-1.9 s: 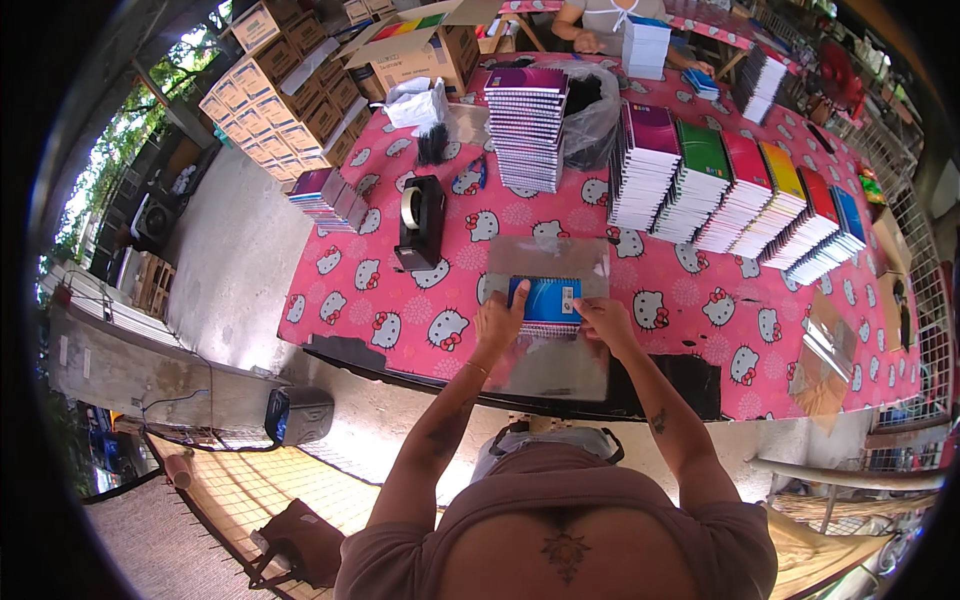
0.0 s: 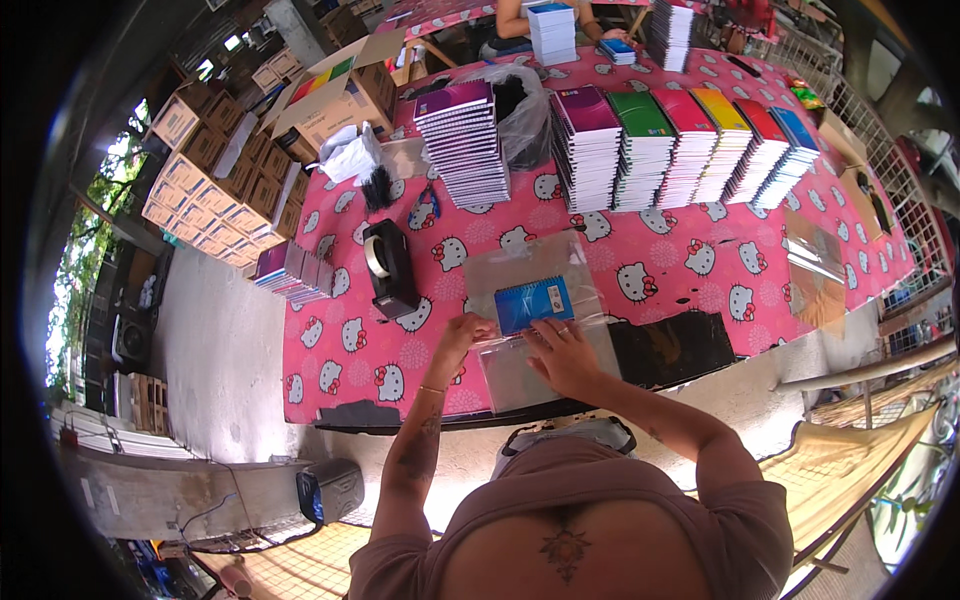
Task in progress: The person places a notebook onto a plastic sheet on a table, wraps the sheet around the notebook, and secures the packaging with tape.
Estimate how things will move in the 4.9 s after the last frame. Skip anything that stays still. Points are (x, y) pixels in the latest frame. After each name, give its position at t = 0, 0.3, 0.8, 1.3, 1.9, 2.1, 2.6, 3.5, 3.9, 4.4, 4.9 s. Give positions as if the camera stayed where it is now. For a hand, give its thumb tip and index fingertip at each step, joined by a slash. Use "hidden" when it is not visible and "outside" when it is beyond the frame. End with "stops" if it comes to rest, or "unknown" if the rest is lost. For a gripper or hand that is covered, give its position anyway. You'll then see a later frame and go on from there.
clear plastic wrapping sheet: (537, 312) (537, 305) (540, 290) (539, 289) (536, 281) (531, 284) (531, 297) stops
left hand: (479, 320)/(487, 327) (483, 317)/(491, 325) (519, 260)/(519, 256) (524, 263)/(518, 251) (523, 249)/(526, 241) (522, 266)/(523, 257) (540, 309)/(540, 307) (394, 301)/(382, 299) (385, 312)/(390, 314) (530, 301)/(523, 310) (553, 331)/(533, 321)
right hand: (535, 359)/(531, 333) (525, 359)/(522, 327) (531, 355)/(522, 329) (536, 353)/(522, 326) (536, 348)/(523, 325) (534, 349)/(520, 327) (534, 354)/(525, 327) (556, 333)/(551, 307) (560, 333)/(555, 309) (559, 336)/(553, 310) (532, 305)/(527, 277)

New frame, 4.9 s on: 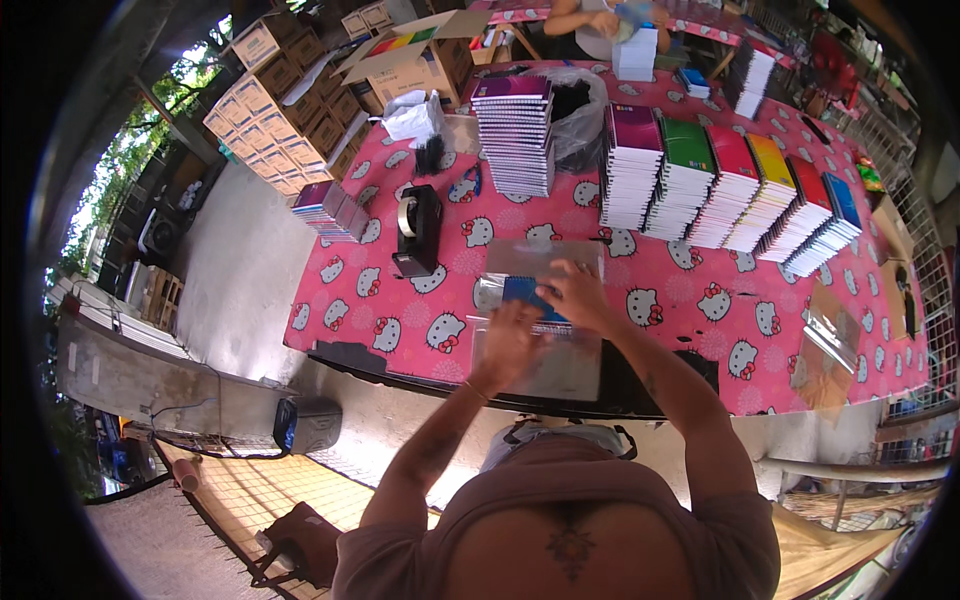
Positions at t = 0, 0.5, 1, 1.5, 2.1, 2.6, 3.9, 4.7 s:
bundle of spiral notebooks: (537, 300) (538, 313) (523, 310) (518, 313) (526, 317) (546, 311) stops
left hand: (550, 330)/(533, 315) (491, 312)/(490, 294) (405, 254)/(406, 250) (401, 273)/(401, 273) (502, 295)/(511, 287) (542, 299)/(553, 273) (492, 272)/(481, 252) (494, 288)/(491, 282)
right hand: (538, 300)/(542, 273) (579, 269)/(568, 259) (536, 337)/(537, 287) (507, 327)/(514, 296) (516, 328)/(525, 293) (543, 354)/(540, 320) (552, 306)/(564, 281) (554, 307)/(569, 284)

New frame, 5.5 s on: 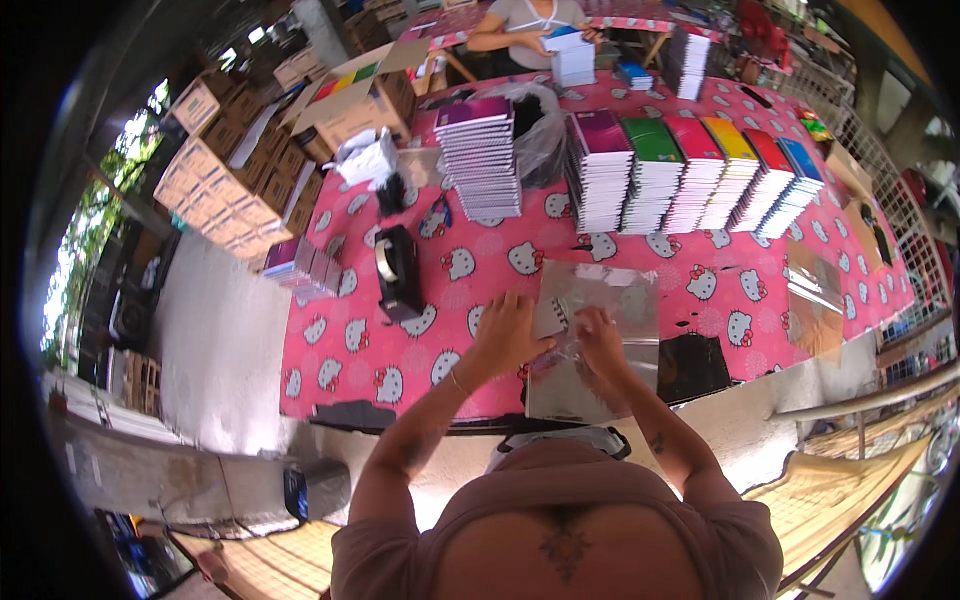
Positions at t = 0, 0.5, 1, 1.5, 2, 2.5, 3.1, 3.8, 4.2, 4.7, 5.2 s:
bundle of spiral notebooks: (557, 325) (512, 303) (549, 329) (513, 322) (504, 327) (501, 328) (496, 330) (513, 327) stops
clear plastic wrapping sheet: (557, 325) (516, 292) (548, 323) (513, 312) (505, 321) (503, 324) (498, 325) (513, 322) stops
left hand: (553, 337)/(525, 304) (498, 332)/(477, 310) (524, 332)/(502, 296) (524, 344)/(506, 310) (410, 297)/(392, 287) (390, 318)/(390, 315) (478, 311)/(483, 303) (504, 300)/(499, 275) (506, 325)/(507, 300) (512, 327)/(508, 317) (405, 302)/(394, 296)
right hand: (564, 336)/(571, 310) (533, 320)/(526, 295) (595, 324)/(610, 286) (560, 334)/(584, 296) (523, 289)/(523, 276) (487, 335)/(489, 312) (517, 320)/(530, 288) (534, 318)/(530, 298) (525, 339)/(514, 287) (528, 335)/(524, 304) (523, 320)/(529, 303)

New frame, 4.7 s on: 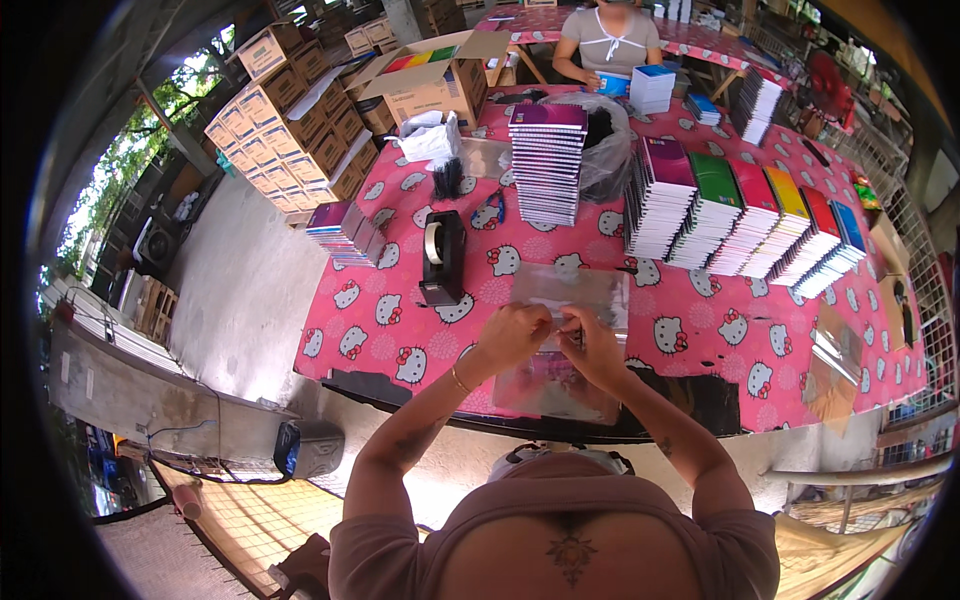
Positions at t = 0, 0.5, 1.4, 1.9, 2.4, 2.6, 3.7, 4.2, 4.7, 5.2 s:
bundle of spiral notebooks: (555, 343) (552, 337) (558, 341) (547, 337) (335, 215) (311, 201) (389, 193) stops
clear plastic wrapping sheet: (555, 337) (552, 333) (559, 337) (547, 338) (335, 215) (311, 201) (389, 193) stops
bundle of spiral notebooks: hidden hidden hidden hidden hidden hidden (865, 229) (823, 351) (772, 358) (810, 360)
left hand: (546, 333)/(544, 323) (443, 287)/(433, 279) (550, 326)/(544, 312) (520, 333)/(530, 312) (338, 223)/(327, 229) (309, 196)/(319, 218) (819, 302)/(827, 274) (836, 281)/(849, 271) (718, 390)/(734, 377) (752, 220)/(758, 205)
right hand: (560, 344)/(563, 313) (557, 329)/(566, 312) (561, 333)/(573, 313) (563, 348)/(584, 314) (597, 354)/(609, 329) (631, 373)/(640, 358) (848, 264)/(855, 240) (789, 386)/(794, 371) (752, 359)/(758, 337) (797, 258)/(799, 241)

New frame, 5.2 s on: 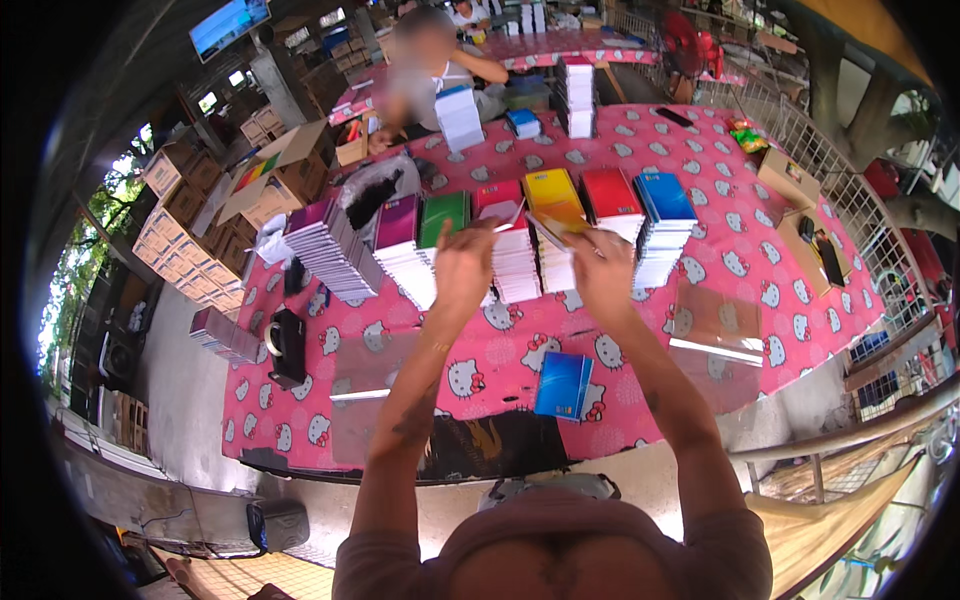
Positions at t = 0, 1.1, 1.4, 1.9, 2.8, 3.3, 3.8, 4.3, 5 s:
bundle of spiral notebooks: (562, 385) (562, 385) (562, 385) (562, 385) (562, 385) (573, 402) (526, 402) (397, 446) (382, 436)
left hand: (491, 245)/(494, 227) (525, 388)/(533, 373) (511, 305)/(502, 273) (463, 300)/(463, 297) (394, 225)/(379, 228) (561, 383)/(574, 352) (516, 395)/(525, 392) (418, 460)/(400, 425) (408, 450)/(373, 408)
right hand: (586, 261)/(579, 241) (617, 367)/(604, 352) (580, 289)/(571, 257) (563, 381)/(549, 366) (605, 365)/(616, 351) (609, 387)/(604, 383) (541, 389)/(559, 373) (448, 416)/(445, 397) (389, 452)/(403, 404)

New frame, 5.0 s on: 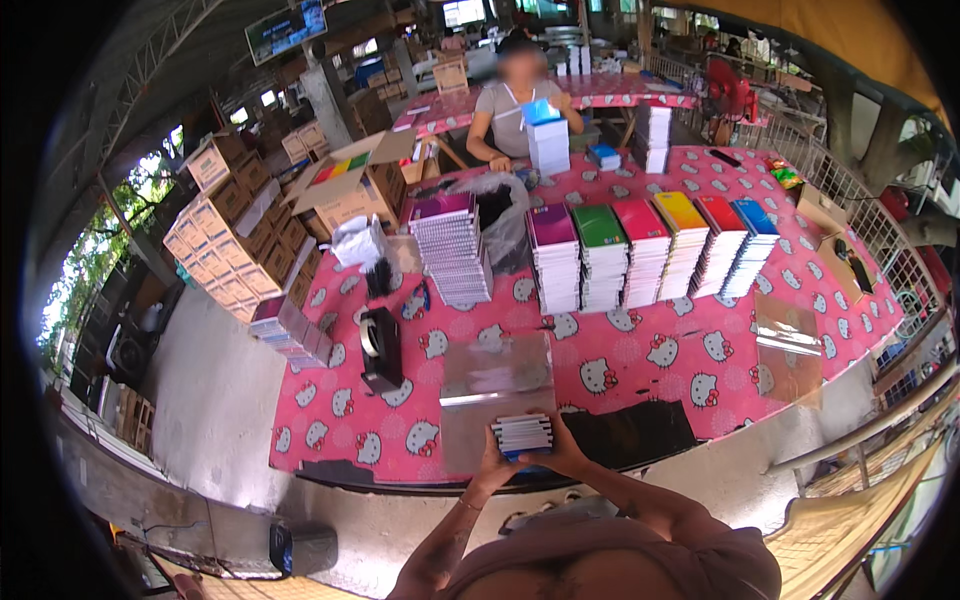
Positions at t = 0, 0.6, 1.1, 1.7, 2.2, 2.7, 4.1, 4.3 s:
bundle of spiral notebooks: (523, 436) (539, 439) (531, 437) (495, 396) stops
left hand: (531, 457)/(490, 416) (557, 471)/(537, 415) (534, 456)/(514, 406) (481, 384)/(471, 397) (476, 379)/(465, 400) (414, 448)/(417, 446) (454, 419)/(454, 414) (456, 398)/(462, 405)
right hand: (521, 457)/(534, 407) (528, 465)/(536, 418) (532, 465)/(539, 422) (542, 427)/(533, 374) (538, 389)/(534, 390) (557, 417)/(555, 416) (551, 400)/(551, 402) (541, 391)/(540, 398)

